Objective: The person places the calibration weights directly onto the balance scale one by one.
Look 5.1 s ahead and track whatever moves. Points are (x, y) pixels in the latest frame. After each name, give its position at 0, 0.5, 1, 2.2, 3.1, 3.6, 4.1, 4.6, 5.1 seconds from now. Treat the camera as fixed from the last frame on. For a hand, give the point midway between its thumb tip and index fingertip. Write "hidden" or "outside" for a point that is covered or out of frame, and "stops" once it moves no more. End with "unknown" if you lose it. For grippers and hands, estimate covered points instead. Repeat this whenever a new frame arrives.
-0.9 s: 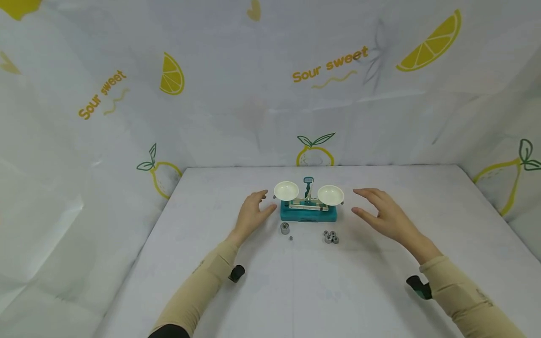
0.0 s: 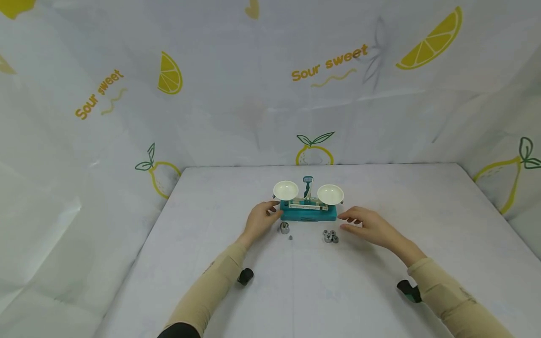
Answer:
medium steel calibration weight: (333, 233) (333, 233) (333, 233) (334, 232) (338, 202) (333, 191) (326, 191) stops
right hand: (347, 224) (344, 229) (341, 232) (342, 232) (346, 205) (342, 193) (334, 191) stops

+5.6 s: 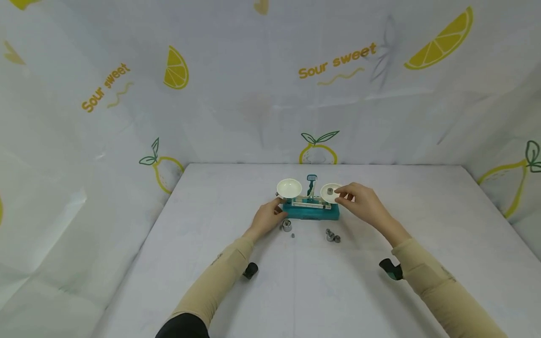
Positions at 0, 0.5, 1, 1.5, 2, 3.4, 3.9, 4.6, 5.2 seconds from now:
medium steel calibration weight: (337, 238) (337, 238) (337, 238) (337, 238) (337, 238) (341, 226) (343, 214) (343, 195) (338, 190)
right hand: (343, 198) (345, 221) (343, 238) (344, 241) (344, 241) (349, 228) (349, 218) (350, 196) (345, 190)

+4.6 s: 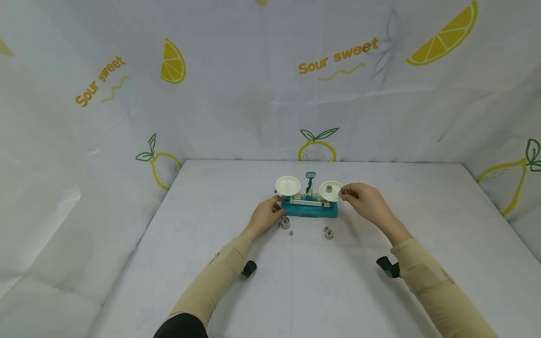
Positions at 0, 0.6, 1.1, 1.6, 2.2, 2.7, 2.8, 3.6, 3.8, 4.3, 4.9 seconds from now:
right hand: (349, 194) (344, 188) (343, 189) (343, 188) (344, 186) (344, 197) (344, 201) (338, 229) (338, 231) (336, 235) (336, 236)

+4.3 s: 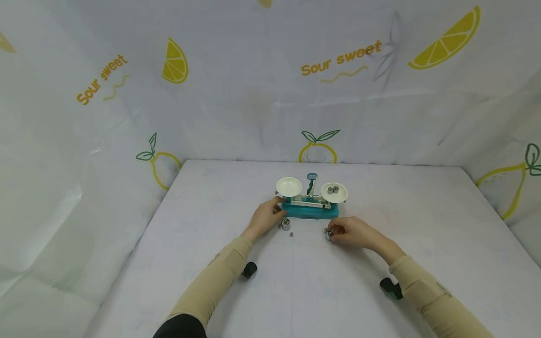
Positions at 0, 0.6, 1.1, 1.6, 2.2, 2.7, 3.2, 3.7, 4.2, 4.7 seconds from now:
large steel calibration weight: (330, 236) (330, 235) (330, 234) (335, 222) (336, 201) (333, 194) stops
right hand: (337, 237) (337, 238) (337, 235) (341, 224) (343, 203) (341, 195) (339, 195) (338, 195) (338, 194) (337, 199)

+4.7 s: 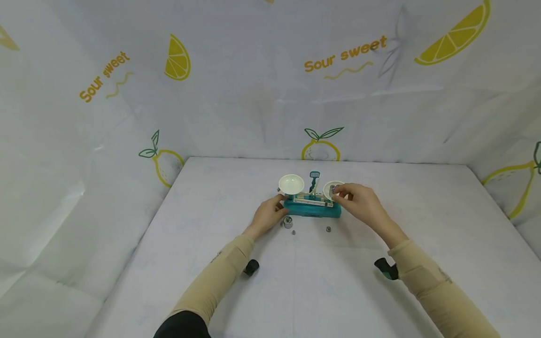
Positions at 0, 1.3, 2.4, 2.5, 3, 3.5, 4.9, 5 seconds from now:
small steel calibration weight: (328, 229) (328, 229) (329, 225) (331, 221) (339, 200) (341, 192) stops
right hand: (340, 197) (336, 229) (337, 226) (337, 223) (346, 202) (348, 194) stops

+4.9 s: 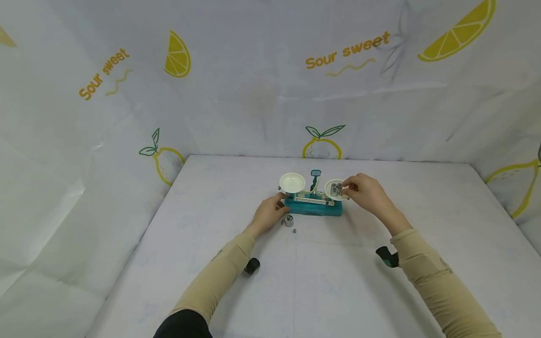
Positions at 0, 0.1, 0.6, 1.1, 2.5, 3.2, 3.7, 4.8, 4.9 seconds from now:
left hand: (296, 203) (296, 202) (296, 202) (296, 202) (296, 203) (297, 205) (298, 216) (295, 220) (294, 218)
right hand: (350, 191) (350, 190) (349, 196) (350, 208) (346, 211) stops

